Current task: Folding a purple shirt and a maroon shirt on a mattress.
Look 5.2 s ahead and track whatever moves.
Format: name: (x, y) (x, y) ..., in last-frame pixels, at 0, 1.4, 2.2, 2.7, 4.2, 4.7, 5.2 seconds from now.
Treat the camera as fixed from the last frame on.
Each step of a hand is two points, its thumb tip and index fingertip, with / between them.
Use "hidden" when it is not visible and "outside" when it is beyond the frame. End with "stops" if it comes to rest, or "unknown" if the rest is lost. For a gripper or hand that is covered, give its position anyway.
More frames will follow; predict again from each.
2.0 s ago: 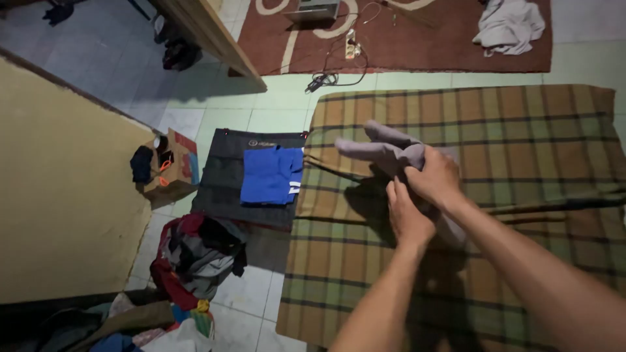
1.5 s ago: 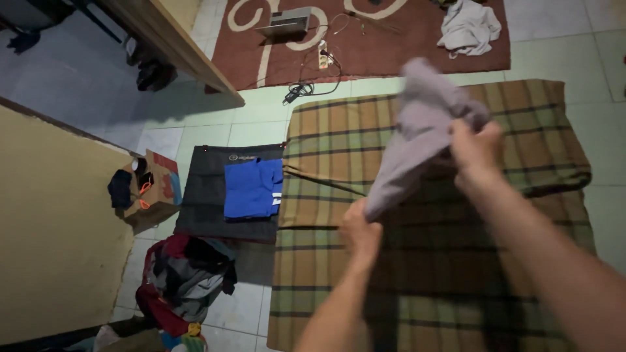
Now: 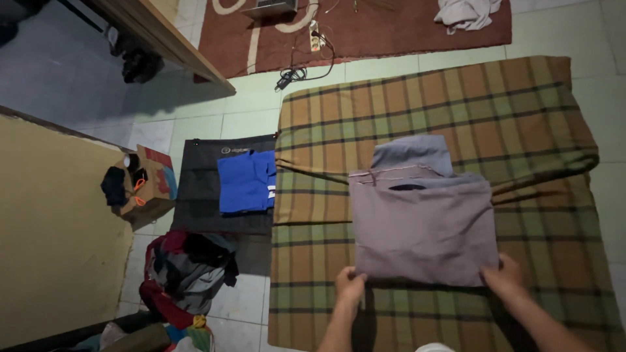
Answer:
purple shirt: (424, 223) (428, 241) (431, 254) (435, 257) (436, 254) (427, 235) (424, 205)
left hand: (365, 274)/(362, 269) (379, 216)/(376, 209) (380, 227)/(387, 223) (382, 246)/(390, 241) (385, 198)/(377, 213) (368, 181)/(362, 186) (363, 171)/(357, 158)
right hand: (482, 264)/(485, 256) (436, 179)/(439, 144) (434, 198)/(420, 186) (417, 209)/(419, 218) (457, 213)/(453, 208) (438, 189)/(438, 166) (448, 168)/(453, 147)

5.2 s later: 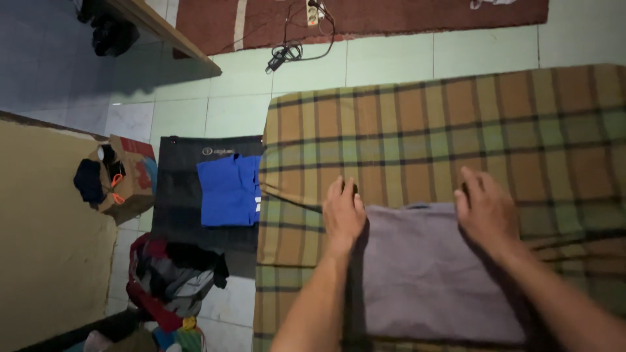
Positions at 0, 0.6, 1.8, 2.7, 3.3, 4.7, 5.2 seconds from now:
left hand: (356, 194)/(350, 177) (385, 148)/(372, 125) (404, 180)/(394, 150) (420, 256)/(413, 228) (389, 259)/(364, 229) (399, 214)/(371, 182) (398, 214)/(371, 182)
right hand: (458, 195)/(465, 170) (445, 137)/(455, 106) (424, 191)/(429, 161) (423, 261)/(424, 233) (468, 249)/(492, 220) (425, 206)/(438, 173) (484, 182)/(519, 165)

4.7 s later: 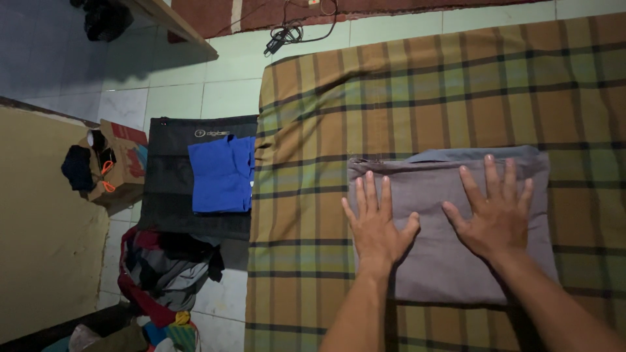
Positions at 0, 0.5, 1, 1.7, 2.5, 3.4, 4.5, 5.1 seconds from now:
purple shirt: (450, 230) (450, 230) (450, 221) (449, 218) (432, 216) (431, 219) (431, 219) (413, 244)
left hand: (414, 215)/(382, 176) (414, 215)/(381, 176) (401, 200)/(378, 140) (363, 171)/(362, 158) (370, 284)/(366, 268) (409, 262)/(408, 236) (364, 262)/(349, 230) (342, 260)/(330, 228)
right hand: (446, 206)/(464, 167) (521, 179)/(567, 159) (501, 174)/(523, 125) (504, 166)/(508, 153) (487, 282)/(481, 245) (472, 264)/(479, 239) (482, 248)/(523, 224) (494, 257)/(492, 241)

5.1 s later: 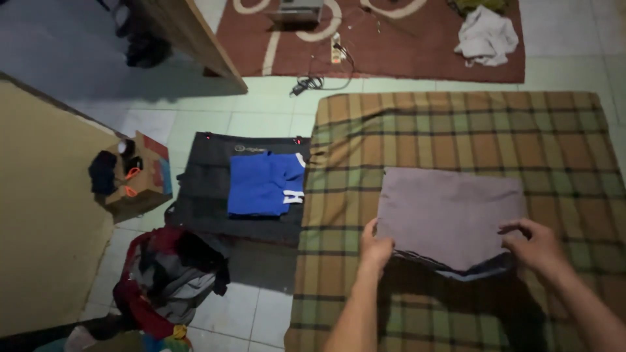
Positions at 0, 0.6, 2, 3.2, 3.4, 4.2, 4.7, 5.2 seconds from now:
purple shirt: (450, 220) (368, 218) (279, 219) (313, 186) (321, 183) stops
left hand: (391, 239)/(379, 218) (292, 229)/(293, 220) (190, 237)/(192, 227) (242, 213)/(243, 197) (260, 208)/(266, 188) (239, 216)/(240, 200) (165, 246)/(161, 233) (158, 271)/(156, 262)
right hand: (505, 240)/(502, 230) (434, 204)/(430, 201) (310, 214)/(309, 211) (312, 214)/(316, 194) (300, 222)/(293, 195) (270, 225)/(273, 198) (184, 244)/(177, 223) (163, 263)/(158, 250)

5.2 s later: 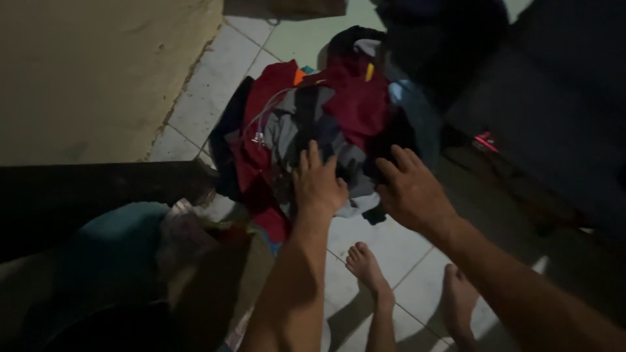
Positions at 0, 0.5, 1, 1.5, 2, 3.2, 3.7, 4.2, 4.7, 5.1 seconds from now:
maroon shirt with yellow trim: (358, 100) (358, 100) (369, 90) (351, 125) outside hidden hidden hidden hidden hidden
left hand: (339, 179)/(332, 156) (328, 176)/(325, 146) (326, 173)/(321, 139) (349, 174)/(344, 142) (564, 160)/(569, 124) unknown
right hand: (380, 191)/(379, 158) (380, 155)/(380, 121) (393, 137)/(395, 118) (372, 168)/(376, 163) unknown

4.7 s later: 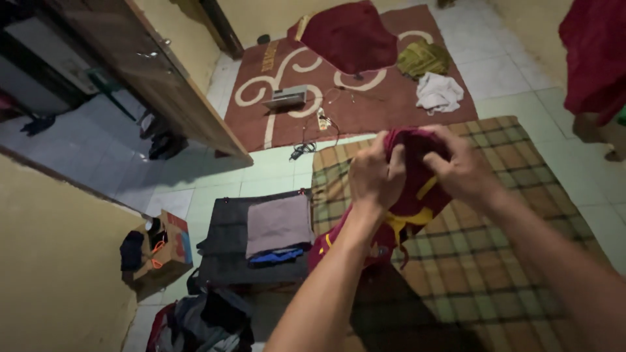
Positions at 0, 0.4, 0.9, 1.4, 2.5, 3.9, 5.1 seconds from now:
maroon shirt with yellow trim: (396, 205) (426, 201) (488, 180) (506, 191) (498, 198) (480, 200) (464, 195)
left hand: (400, 146)/(393, 135) (425, 137)/(418, 123) (493, 143)/(487, 118) (534, 147)/(541, 84) (519, 132)/(509, 111) (497, 158)/(490, 143) (439, 132)/(430, 130)
right hand: (426, 156)/(414, 136) (442, 159)/(435, 125) (543, 115)/(519, 91) (546, 136)/(523, 124) (527, 122)/(516, 110) (509, 151)/(507, 103) (460, 185)/(458, 155)

